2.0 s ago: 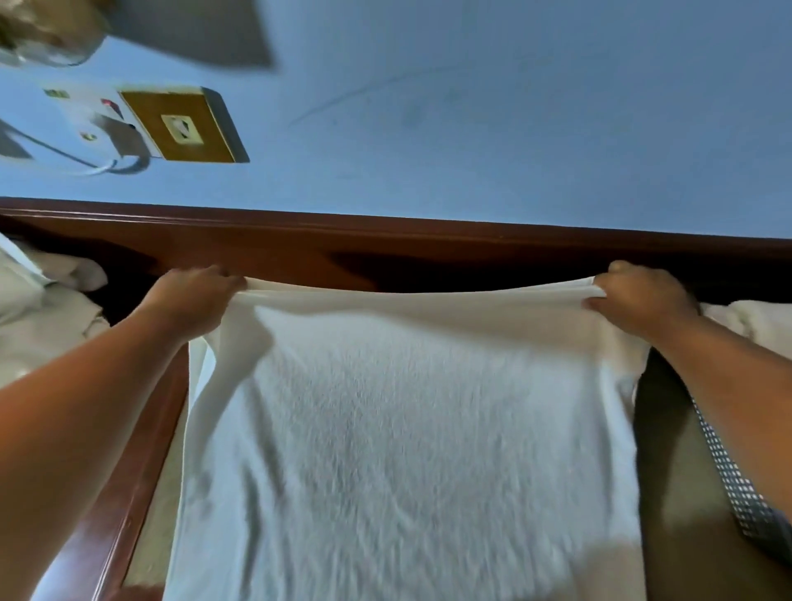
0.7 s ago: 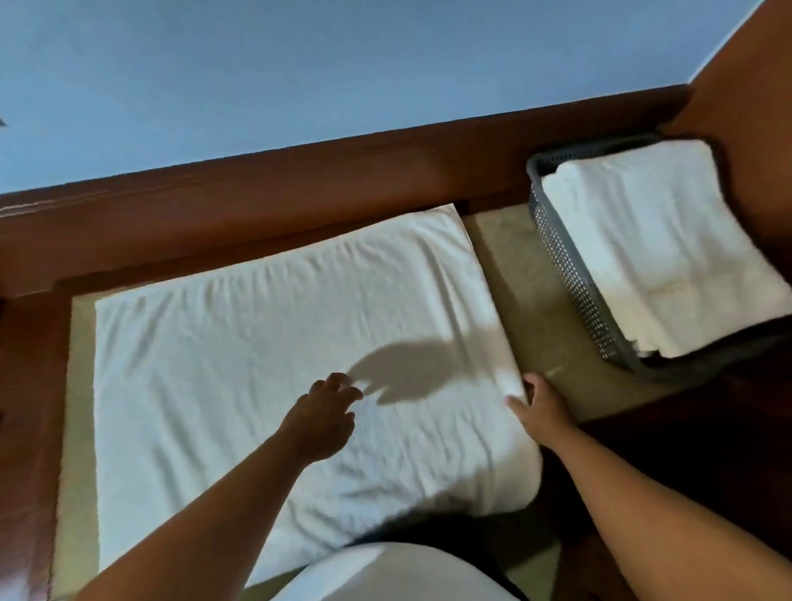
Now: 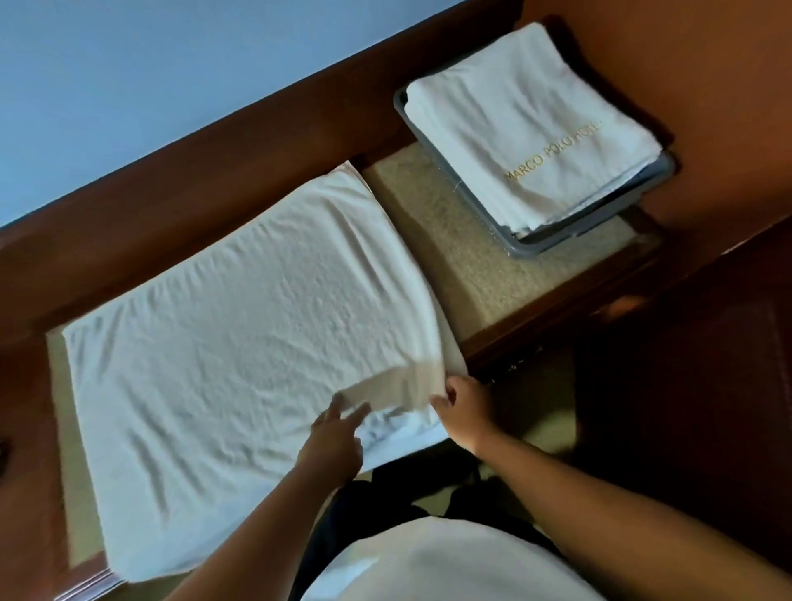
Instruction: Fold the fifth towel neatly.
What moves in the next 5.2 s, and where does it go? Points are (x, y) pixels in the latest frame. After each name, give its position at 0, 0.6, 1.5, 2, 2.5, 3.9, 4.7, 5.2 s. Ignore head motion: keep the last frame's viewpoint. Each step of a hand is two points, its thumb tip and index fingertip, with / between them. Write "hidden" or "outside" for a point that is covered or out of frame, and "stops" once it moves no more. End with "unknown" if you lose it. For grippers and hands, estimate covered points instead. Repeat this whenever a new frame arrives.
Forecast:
white hotel towel: (260, 366) (267, 354) (270, 356) (277, 364) (290, 378) (265, 355) (249, 318) (243, 324)
left hand: (350, 437)/(367, 400) (346, 425)/(358, 409) (331, 437)/(349, 415) (350, 430)/(359, 409) (393, 431)/(403, 395) (366, 392)/(368, 366) (255, 294)/(254, 265) (259, 287)/(261, 258)
right hand: (434, 399)/(443, 405) (429, 409)/(431, 399) (443, 440)/(433, 428) (480, 422)/(483, 411) (506, 420)/(523, 422) (457, 336)/(461, 319) (337, 184)/(349, 184) (348, 190)/(364, 186)

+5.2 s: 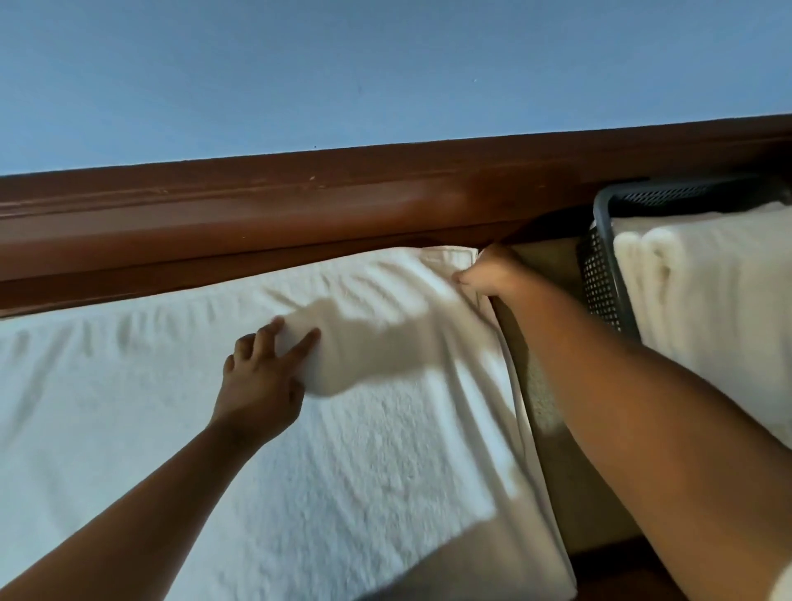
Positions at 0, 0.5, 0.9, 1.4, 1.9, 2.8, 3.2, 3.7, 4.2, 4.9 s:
white hotel towel: (260, 440) (264, 452) (275, 489) (287, 532) (288, 543) (154, 593) (246, 565) (364, 541) (364, 567) (368, 561)
left hand: (296, 383)/(311, 334) (328, 439)/(349, 386) (374, 565)/(385, 505) outside outside outside outside outside outside outside
right hand: (458, 270)/(477, 268) (481, 343)/(503, 333) (513, 505)/(525, 496) (512, 589)/(506, 541) outside/(295, 600) outside outside outside outside outside

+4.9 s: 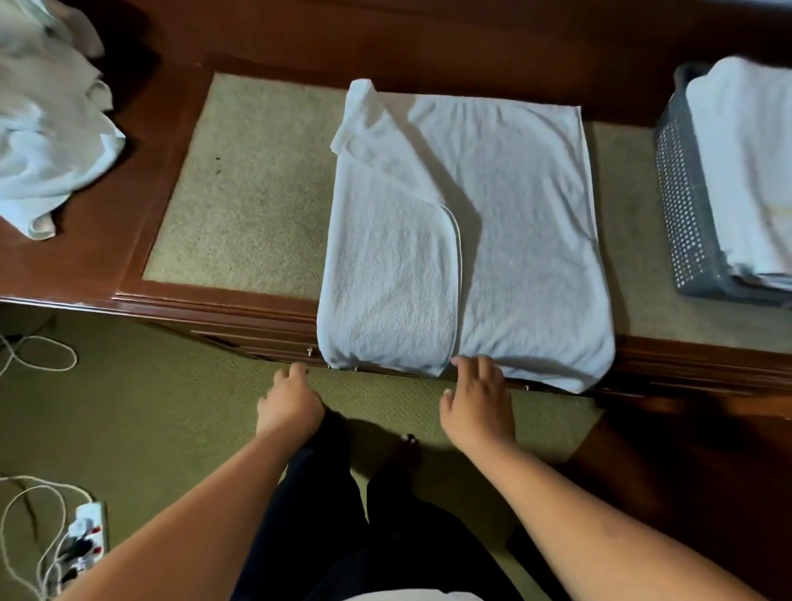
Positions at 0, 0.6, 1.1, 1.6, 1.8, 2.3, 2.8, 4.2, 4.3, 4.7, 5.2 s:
white hotel towel: (464, 242) (466, 217) (456, 186) (458, 192) (465, 204) (480, 222) (482, 233) (404, 231) (407, 227) (412, 218) (412, 196)
left hand: (308, 392)/(304, 372) (374, 285)/(362, 255) (393, 134)/(374, 105) (406, 159)/(388, 125) (424, 223)/(402, 188) (453, 308)/(437, 266) (441, 339)/(439, 298) (351, 328)/(350, 296) (361, 324)/(367, 291) (373, 304)/(378, 268) (377, 252)/(393, 219)
right hand: (447, 392)/(454, 360) (398, 285)/(409, 250) (422, 145)/(447, 118) (451, 160)/(470, 142) (487, 232)/(507, 206) (563, 311)/(611, 284) (588, 359)/(604, 363) (443, 385)/(435, 331) (449, 384)/(439, 332) (437, 344)/(444, 292) (423, 260)/(437, 213)

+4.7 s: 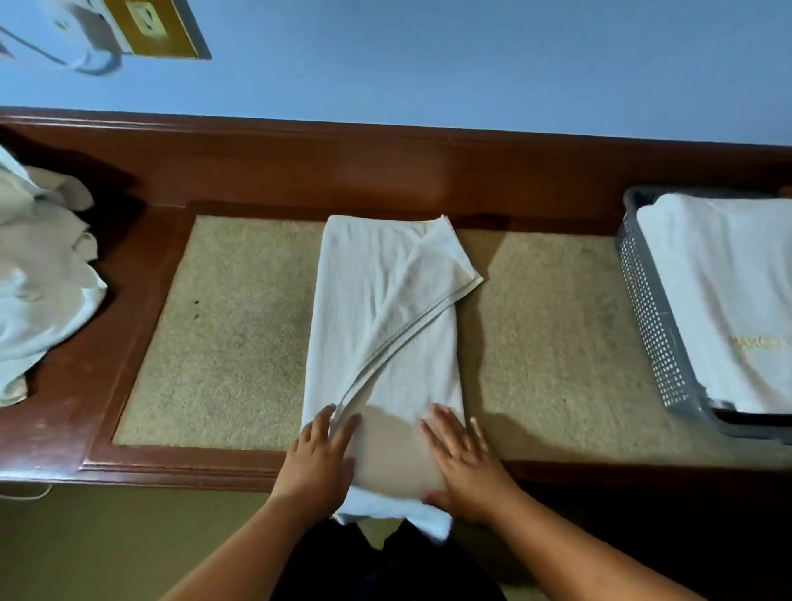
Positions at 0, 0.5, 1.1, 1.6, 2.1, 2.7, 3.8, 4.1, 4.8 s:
white hotel towel: (386, 366) (387, 343) (384, 302) (383, 330) (379, 356) (385, 362) (379, 553) outside outside
left hand: (352, 458)/(356, 413) (355, 393)/(369, 355) (350, 244)/(346, 223) (350, 295)/(338, 290) (336, 417)/(312, 370) (334, 493)/(290, 489) outside outside outside
right hand: (422, 498)/(426, 428) (402, 399)/(413, 345) (390, 255)/(418, 218) (398, 327)/(413, 286) (419, 455)/(454, 427) (434, 520)/(435, 511) outside outside outside

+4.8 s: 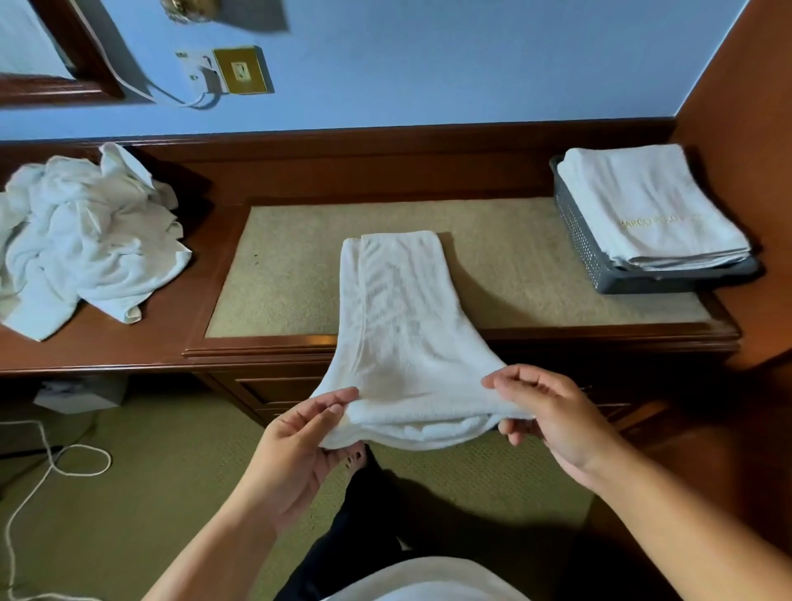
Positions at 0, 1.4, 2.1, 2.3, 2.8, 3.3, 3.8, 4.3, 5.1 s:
white hotel towel: (406, 347) (387, 241) (392, 254) (392, 252) (378, 140) (375, 226) (376, 227) (375, 226) (375, 243)
left hand: (340, 413)/(359, 401) (362, 228)/(361, 225) (355, 241)/(345, 247) (361, 241)/(347, 245) (344, 150)/(341, 148) (323, 291)/(322, 276) (337, 276)/(330, 285) (339, 272)/(336, 278) (342, 249)/(334, 261)
right hand: (496, 382)/(484, 386) (440, 223)/(447, 236) (432, 241)/(438, 241) (423, 244)/(437, 240) (429, 159)/(432, 143) (426, 287)/(429, 274) (422, 279)/(428, 283) (421, 274)/(427, 282) (414, 258)/(421, 264)

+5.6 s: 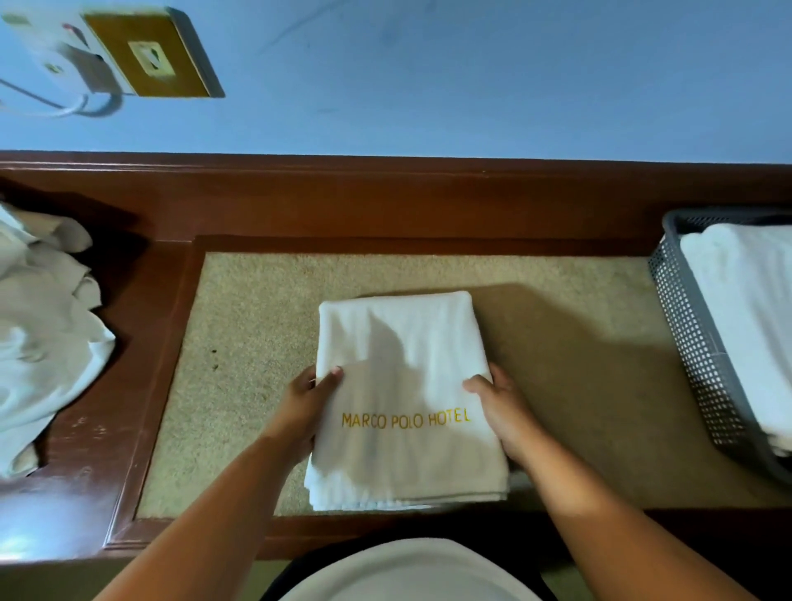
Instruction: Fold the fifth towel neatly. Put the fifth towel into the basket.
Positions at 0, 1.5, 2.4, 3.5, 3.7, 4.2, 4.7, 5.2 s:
white hotel towel: (405, 399) outside outside outside outside outside outside hidden
left hand: (341, 373)/(346, 376) outside/(756, 294) outside (766, 454)/(770, 402) outside unknown
right hand: (467, 387)/(461, 373) outside outside outside outside unknown

